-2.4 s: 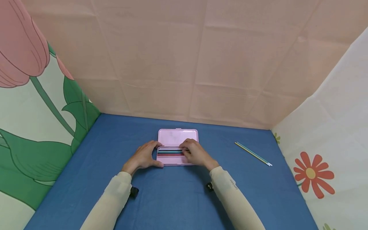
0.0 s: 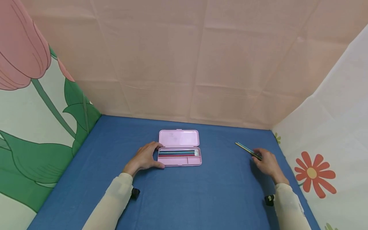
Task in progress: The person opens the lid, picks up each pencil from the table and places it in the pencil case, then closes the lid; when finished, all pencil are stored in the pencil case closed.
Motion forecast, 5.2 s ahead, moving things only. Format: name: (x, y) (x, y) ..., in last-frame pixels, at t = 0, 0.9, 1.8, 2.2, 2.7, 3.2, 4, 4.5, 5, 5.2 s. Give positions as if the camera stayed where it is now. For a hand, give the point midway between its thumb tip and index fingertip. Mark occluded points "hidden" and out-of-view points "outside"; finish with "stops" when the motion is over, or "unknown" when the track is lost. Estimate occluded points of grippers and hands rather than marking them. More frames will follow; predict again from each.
yellow pencil: (252, 154) (249, 157) (206, 150) (188, 149) (179, 151) stops
right hand: (250, 154) (247, 158) (206, 151) (190, 150) (180, 150) (176, 151) (176, 150) (181, 149) (203, 150) (215, 150)

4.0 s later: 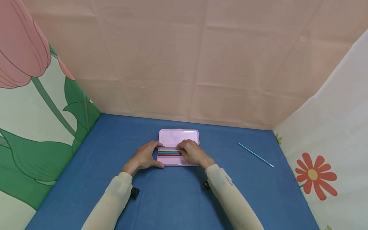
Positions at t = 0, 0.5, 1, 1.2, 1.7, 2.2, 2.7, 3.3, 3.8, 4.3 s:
light blue pencil: (255, 155) (255, 155) (255, 155) (255, 155) (255, 155) (255, 154) (254, 155) (243, 152) (214, 150) (185, 148)
right hand: (176, 150) (180, 148) (203, 150) (215, 151) (243, 150) (255, 155) (257, 159) (247, 156) (218, 151) (193, 148)

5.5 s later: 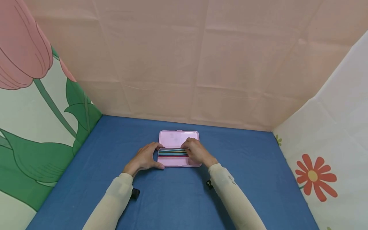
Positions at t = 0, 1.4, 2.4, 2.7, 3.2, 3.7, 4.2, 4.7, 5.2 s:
left hand: (161, 157) (161, 157) (162, 157) (162, 157) (160, 159) (156, 149) (166, 150) (168, 153) (168, 154)
right hand: (180, 149) (197, 137) (194, 135) (195, 133) (195, 135) (196, 145) (192, 156) stops

